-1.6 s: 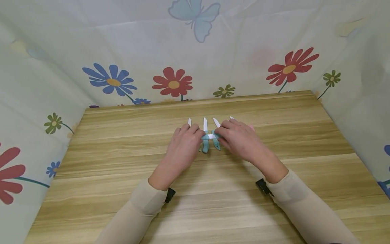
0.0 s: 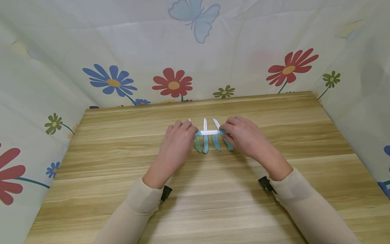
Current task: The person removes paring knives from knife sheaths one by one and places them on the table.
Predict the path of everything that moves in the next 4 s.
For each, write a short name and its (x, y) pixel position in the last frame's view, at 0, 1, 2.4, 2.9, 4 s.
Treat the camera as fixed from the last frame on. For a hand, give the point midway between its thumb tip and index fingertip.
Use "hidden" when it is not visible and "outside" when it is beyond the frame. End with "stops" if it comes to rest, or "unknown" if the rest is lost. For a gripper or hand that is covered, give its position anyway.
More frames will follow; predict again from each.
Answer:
teal-handled paring knife with white blade: (199, 134) (188, 127) (164, 127) (166, 131) (167, 135)
teal knife sheath: (222, 132) (224, 131) (181, 126) (178, 142) (177, 146)
left hand: (191, 134) (181, 130) (159, 131) (160, 135) (162, 140)
right hand: (217, 133) (217, 131) (176, 125) (173, 133) (172, 135)

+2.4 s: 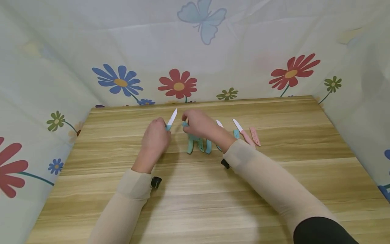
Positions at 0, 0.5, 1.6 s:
teal-handled paring knife with white blade: (169, 127) (170, 131) (171, 134)
teal knife sheath: (185, 125) (182, 141) (181, 145)
left hand: (163, 130) (164, 134) (166, 139)
right hand: (180, 124) (177, 132) (176, 135)

